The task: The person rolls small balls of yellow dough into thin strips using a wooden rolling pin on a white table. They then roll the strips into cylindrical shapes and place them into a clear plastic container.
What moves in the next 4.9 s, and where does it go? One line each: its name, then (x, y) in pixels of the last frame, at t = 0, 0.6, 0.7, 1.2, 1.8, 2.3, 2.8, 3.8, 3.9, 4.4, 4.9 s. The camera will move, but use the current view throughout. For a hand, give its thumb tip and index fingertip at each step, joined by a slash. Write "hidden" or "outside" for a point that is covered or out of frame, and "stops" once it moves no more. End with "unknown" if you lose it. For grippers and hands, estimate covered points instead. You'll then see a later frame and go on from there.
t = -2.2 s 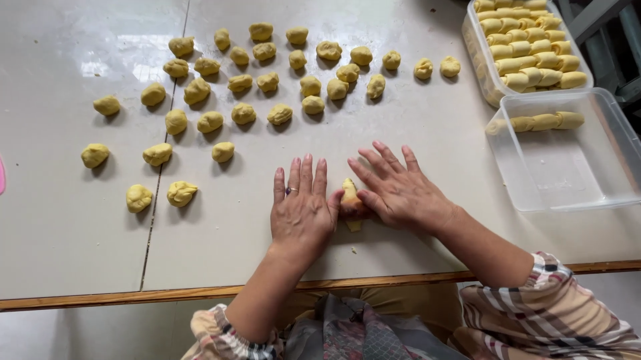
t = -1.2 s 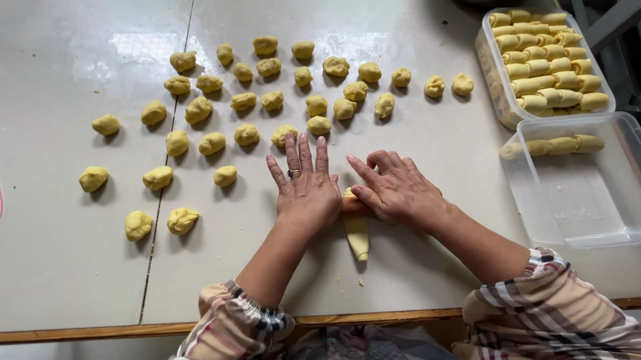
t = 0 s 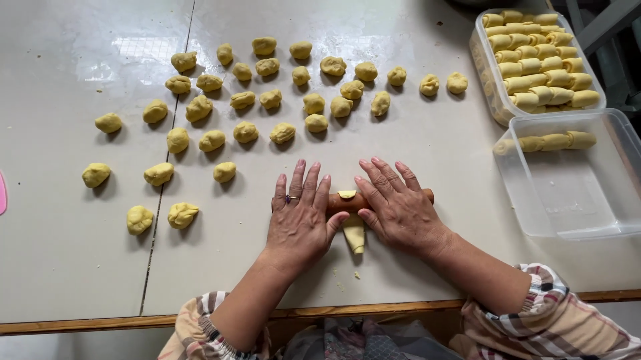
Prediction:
wooden rolling pin: (353, 201) (344, 166) (344, 161) (349, 211) (354, 256) (356, 260) (359, 298) (349, 207) (348, 206) (344, 188) (340, 172)
yellow dough piece: (352, 222) (349, 209) (349, 207) (350, 212) (352, 225) (351, 231) (355, 241) (354, 235) stops
left hand: (352, 213)/(327, 178) (338, 140)/(313, 107) (333, 132)/(307, 97) (340, 182)/(323, 162) (353, 300)/(334, 242) (352, 237)/(330, 202) (365, 345)/(341, 286) (354, 211)/(326, 172) (351, 204)/(322, 169) (344, 182)/(323, 151) (334, 152)/(313, 116)
right hand: (357, 211)/(357, 180) (343, 141)/(355, 128) (341, 134)/(364, 137) (352, 184)/(368, 186) (367, 296)/(368, 251) (360, 242)/(357, 209) (369, 328)/(369, 292) (344, 185)/(342, 153) (343, 186)/(338, 149) (342, 178)/(340, 148) (341, 169)/(337, 139)

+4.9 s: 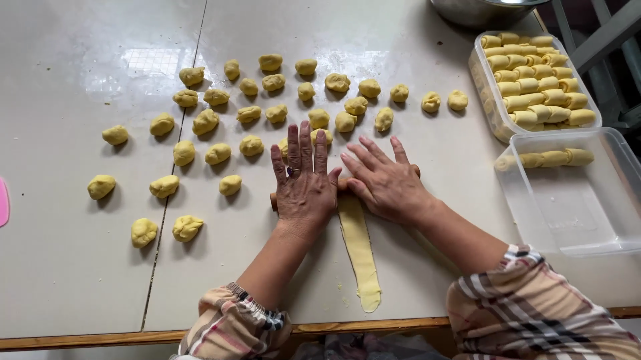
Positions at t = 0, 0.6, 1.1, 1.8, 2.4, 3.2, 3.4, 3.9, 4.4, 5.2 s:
wooden rolling pin: (346, 186) (376, 159) (415, 170) (419, 162) stops
yellow dough piece: (358, 246) (359, 247) (356, 240) (359, 249) (359, 252) (363, 259) (364, 263) (367, 273) (372, 288) (411, 320)
left hand: (340, 166)/(320, 131) (314, 182)/(321, 154) (345, 184)/(340, 174) (347, 190)/(344, 187) (347, 209)/(348, 200) (348, 235)/(349, 223) (360, 248)/(360, 215) (362, 255)/(359, 224) (370, 292)/(363, 239) (378, 339)/(349, 270)
right hand: (346, 183)/(342, 153) (379, 164)/(391, 159) (379, 178)/(377, 171) (352, 188)/(352, 185) (355, 202)/(357, 201) (359, 236)/(354, 220) (360, 240)/(360, 229) (367, 265)/(363, 246) (377, 308)/(370, 272) (414, 333)/(409, 308)

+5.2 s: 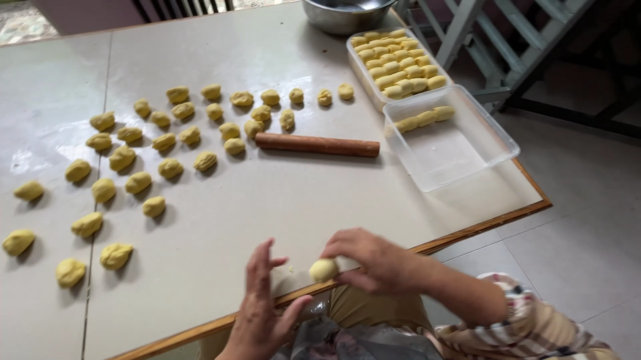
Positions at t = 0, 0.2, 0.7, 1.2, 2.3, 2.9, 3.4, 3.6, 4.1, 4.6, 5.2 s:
wooden rolling pin: (317, 145) (317, 145) (317, 145) (317, 145) (320, 152) (323, 184) (299, 218) (306, 217) (300, 207) (295, 193) (294, 183)
yellow dough piece: (324, 269) (401, 170) (403, 139) (397, 139) stops
yellow dough piece: (346, 92) (346, 92) (346, 92) (346, 92) (346, 92) (287, 223) (276, 220) (281, 222) (286, 225) (285, 222) (282, 216)
left hand: (308, 299)/(264, 244) (277, 275)/(225, 237) (276, 272)/(225, 237) (278, 271)/(228, 240) (275, 245)/(269, 225) (301, 222)/(273, 215) (253, 204)/(242, 186) (267, 208)/(251, 191) (253, 189)/(234, 163) (265, 186)/(250, 160) (251, 174)/(231, 143)
right hand: (333, 281)/(323, 261) (411, 184)/(405, 156) (405, 148)/(407, 137) (390, 106)/(384, 97) (319, 155)/(298, 139) (326, 191)/(306, 165) (284, 234)/(263, 211) (286, 232)/(267, 207) (267, 202)/(255, 169) (270, 195)/(259, 177) (263, 182)/(262, 163)

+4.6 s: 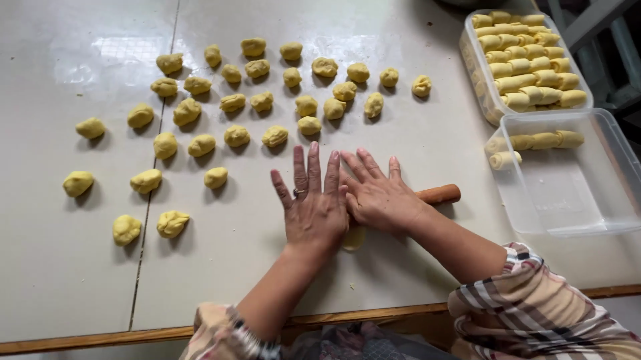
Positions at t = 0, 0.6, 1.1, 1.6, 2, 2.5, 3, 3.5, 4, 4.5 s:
wooden rolling pin: (381, 205) (381, 194) (378, 182) (378, 175) (378, 182) (376, 226) (376, 235) (380, 215) (363, 182) (359, 166)
yellow dough piece: (351, 224) (350, 218) (348, 214) (348, 211) (348, 209) (342, 209) (345, 214) (351, 230) (348, 222) (346, 218)
left hand: (345, 186)/(334, 152) (330, 167)/(320, 129) (328, 156)/(310, 119) (328, 156)/(311, 120) (322, 166)/(301, 124) (352, 233)/(329, 193) (350, 233)/(331, 194) (354, 236)/(330, 185) (338, 158)/(321, 126) (320, 131)/(297, 92)
right hand: (343, 193)/(332, 166) (338, 176)/(337, 150) (344, 181)/(344, 148) (355, 199)/(348, 164) (362, 197)/(354, 168) (349, 255)/(343, 214) (351, 241)/(348, 202) (366, 223)/(349, 207) (339, 171)/(336, 134) (338, 157)/(335, 129)

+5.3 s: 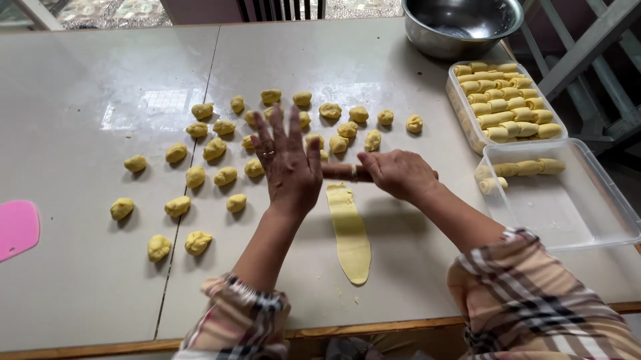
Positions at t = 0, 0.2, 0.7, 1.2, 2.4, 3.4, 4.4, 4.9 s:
wooden rolling pin: (369, 174) (364, 220) (354, 205) (351, 190) (341, 183) (337, 184) (362, 171) (361, 176)
left hand: (318, 139)/(294, 106) (343, 217)/(331, 186) (326, 187)/(311, 159) (322, 166)/(304, 136) (319, 180)/(336, 175) (320, 181)/(324, 176) (329, 177)/(325, 171) (372, 224)/(349, 191)
right hand: (360, 152)/(376, 175) (356, 213)/(375, 214) (345, 201)/(344, 178) (351, 193)/(344, 180) (353, 157)/(354, 196) (351, 201)/(341, 172) (382, 185)/(356, 166) (385, 195)/(367, 164)

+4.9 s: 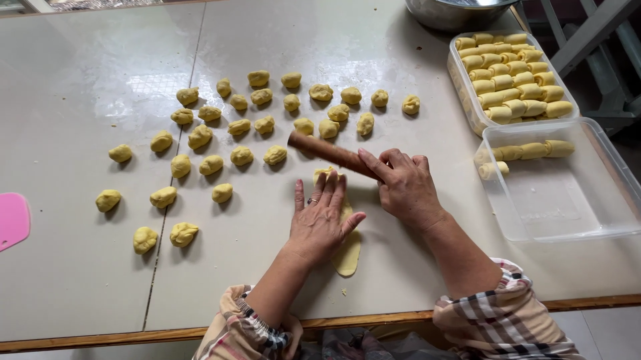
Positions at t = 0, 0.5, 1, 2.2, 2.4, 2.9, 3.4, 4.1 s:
wooden rolling pin: (356, 163) (371, 154) (351, 185) (325, 169) (323, 164) (322, 146) (368, 208) (376, 245)
left hand: (365, 214)/(342, 179) (357, 197)/(325, 163) (311, 199)/(302, 176) (308, 160)/(291, 166) (307, 152)/(286, 164) (318, 172)/(289, 167) (317, 197)/(312, 179) (346, 278)/(331, 235)
right hand: (381, 182)/(361, 151) (393, 178)/(380, 146) (375, 194)/(345, 173) (335, 166)/(341, 160) (331, 152)/(346, 157) (376, 141)/(396, 106) (353, 223)/(332, 192) (372, 277)/(363, 243)

